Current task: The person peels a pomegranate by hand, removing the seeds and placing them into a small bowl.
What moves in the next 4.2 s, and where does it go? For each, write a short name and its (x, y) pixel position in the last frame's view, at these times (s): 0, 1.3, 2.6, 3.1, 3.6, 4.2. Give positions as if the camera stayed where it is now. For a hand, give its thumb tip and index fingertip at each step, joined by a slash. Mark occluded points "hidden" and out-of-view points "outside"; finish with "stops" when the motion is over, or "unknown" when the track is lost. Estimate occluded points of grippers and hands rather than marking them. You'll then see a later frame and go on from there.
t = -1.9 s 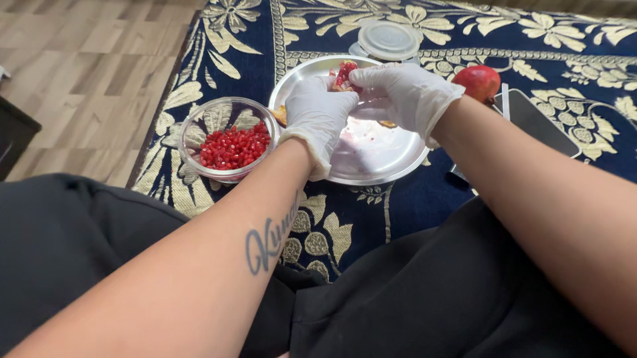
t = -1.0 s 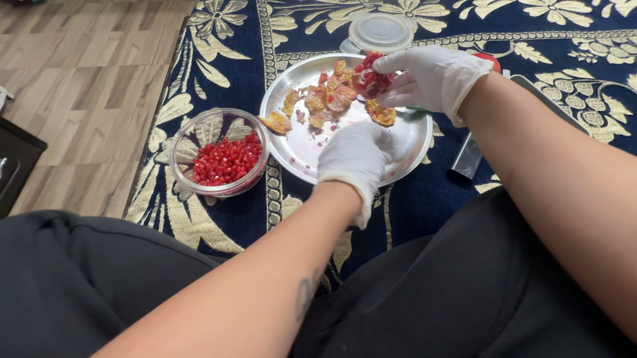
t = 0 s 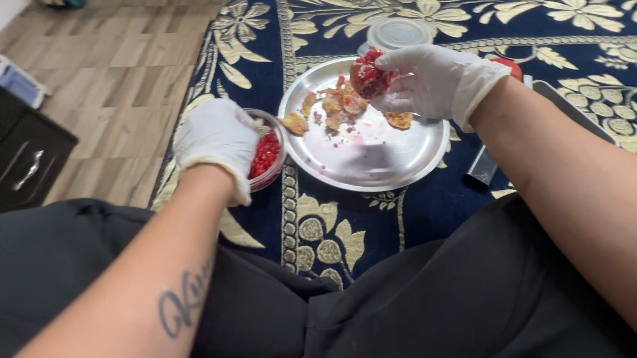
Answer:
pomegranate chunk with seeds: (370, 75) (356, 89) (365, 97) (372, 98) (365, 84) (304, 78)
left hand: (249, 127)/(249, 128) (321, 88)/(324, 87) (325, 100)/(335, 98) (324, 113)/(320, 109) (341, 95)/(334, 93) (315, 82)/(305, 72)
right hand: (382, 63)/(377, 64) (360, 73)/(377, 96) (361, 80)/(382, 99) (366, 82)/(382, 89) (365, 66)/(377, 75) (355, 72)/(342, 77)

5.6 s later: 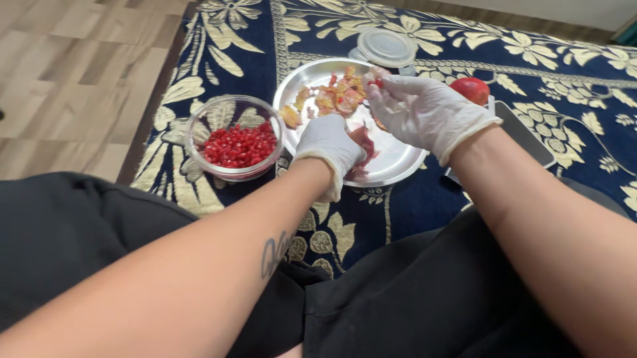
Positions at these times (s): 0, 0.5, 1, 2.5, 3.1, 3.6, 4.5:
pomegranate chunk with seeds: (360, 147) (325, 150) (325, 150) (325, 150) (325, 150) (331, 142) (319, 109)
small pomegranate seed cluster: (376, 83) (308, 90) (268, 87) (259, 103) hidden hidden hidden
left hand: (369, 151)/(346, 144) (304, 89)/(302, 99) (237, 101)/(244, 103) (253, 95)/(256, 100) (238, 120)/(233, 122) (270, 122)/(274, 111) (303, 106)/(310, 107)
right hand: (387, 78)/(374, 74) (315, 77)/(304, 79) (278, 93)/(258, 79) (267, 101)/(265, 96) (356, 73)/(357, 63) (332, 161)/(351, 152) (334, 126)/(333, 98)

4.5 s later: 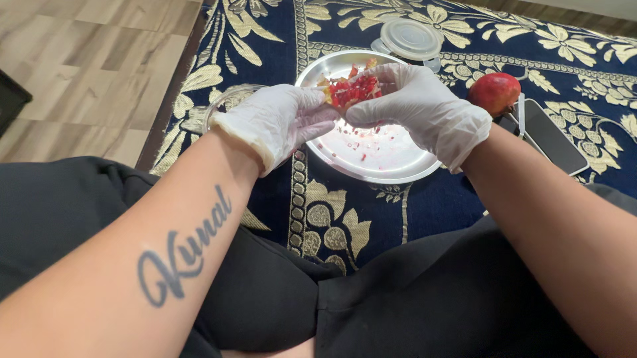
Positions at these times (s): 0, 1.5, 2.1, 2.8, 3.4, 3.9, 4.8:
pomegranate chunk with seeds: (352, 92) (252, 106) (275, 90) (287, 98) (308, 104) (291, 95) (329, 88)
left hand: (321, 94)/(328, 96) (251, 91)/(251, 91) (260, 79)/(266, 80) (274, 84)/(283, 84) (283, 90)/(293, 91) (275, 88)/(284, 90) (299, 68)/(307, 63)
right hand: (353, 115)/(353, 87) (379, 114)/(381, 106) (383, 68)/(370, 70) (366, 124)/(368, 115) (344, 114)/(349, 108) (363, 121)/(362, 109) (343, 77)/(336, 85)

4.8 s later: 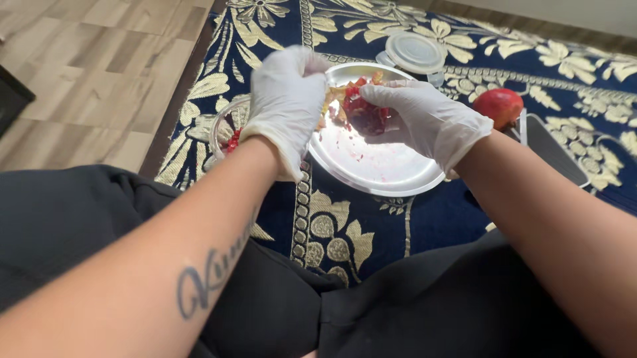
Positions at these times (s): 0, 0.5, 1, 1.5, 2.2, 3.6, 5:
pomegranate chunk with seeds: (364, 109) (329, 109) (310, 109) (299, 107) (298, 101) (304, 95) (351, 81)
left hand: (323, 79)/(331, 74) (314, 82)/(307, 87) (285, 96)/(279, 94) (271, 97)/(271, 94) (273, 87)/(278, 86) (257, 81)/(261, 71) (327, 63)/(326, 68)
right hand: (366, 88)/(358, 95) (328, 95)/(324, 96) (308, 92)/(311, 102) (308, 91)/(301, 95) (315, 79)/(301, 90) (310, 107)/(304, 70) (362, 97)/(354, 52)

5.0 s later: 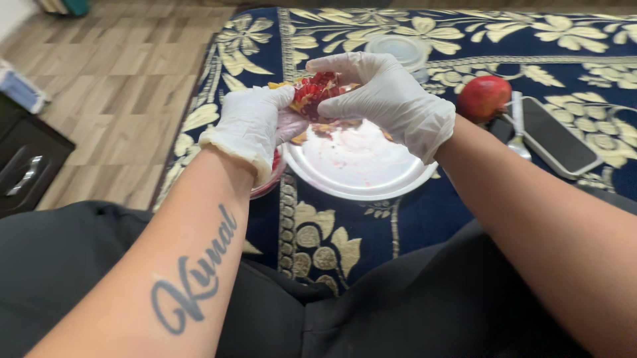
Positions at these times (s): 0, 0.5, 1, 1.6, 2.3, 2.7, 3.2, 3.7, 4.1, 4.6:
pomegranate chunk with seeds: (317, 96) (360, 96) (354, 102) (363, 98) (314, 105) (252, 119) (277, 110) (275, 109) (285, 90) (328, 70)
yellow pomegranate peel piece: hidden (332, 99) (330, 89) (298, 106) (339, 130) stops
left hand: (291, 83)/(294, 87) (317, 95)/(328, 96) (341, 91)/(334, 85) (314, 113)/(323, 115) (314, 82)/(320, 94) (231, 99)/(257, 107) (260, 98)/(270, 106) (252, 108)/(261, 109) (243, 106)/(262, 109) (314, 91)/(318, 96)
right hand: (326, 111)/(313, 70) (371, 104)/(356, 69) (355, 97)/(351, 93) (361, 100)/(353, 89) (337, 82)/(320, 85) (281, 109)/(265, 99) (276, 134)/(277, 89) (274, 134)/(273, 89) (291, 109)/(285, 78) (337, 98)/(324, 50)

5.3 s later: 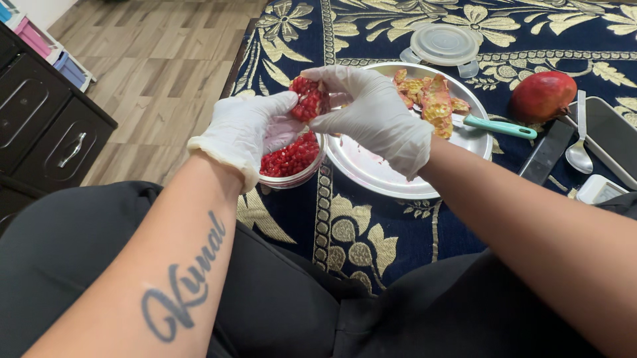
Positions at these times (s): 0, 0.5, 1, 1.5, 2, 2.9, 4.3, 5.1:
pomegranate chunk with seeds: (310, 98) (308, 106) (313, 102) (314, 98) (295, 104) (371, 112) (398, 124) (401, 147)
left hand: (288, 95)/(288, 99) (287, 109)/(294, 108) (301, 112)/(302, 109) (289, 112)/(293, 113) (304, 108)/(307, 103) (390, 124)/(384, 116) (380, 126)/(379, 116) (382, 155)/(383, 137)
right hand: (312, 128)/(302, 79) (307, 137)/(304, 83) (310, 131)/(309, 80) (307, 126)/(312, 82) (305, 128)/(292, 92) (382, 107)/(375, 108) (435, 107)/(399, 109) (435, 125)/(414, 125)

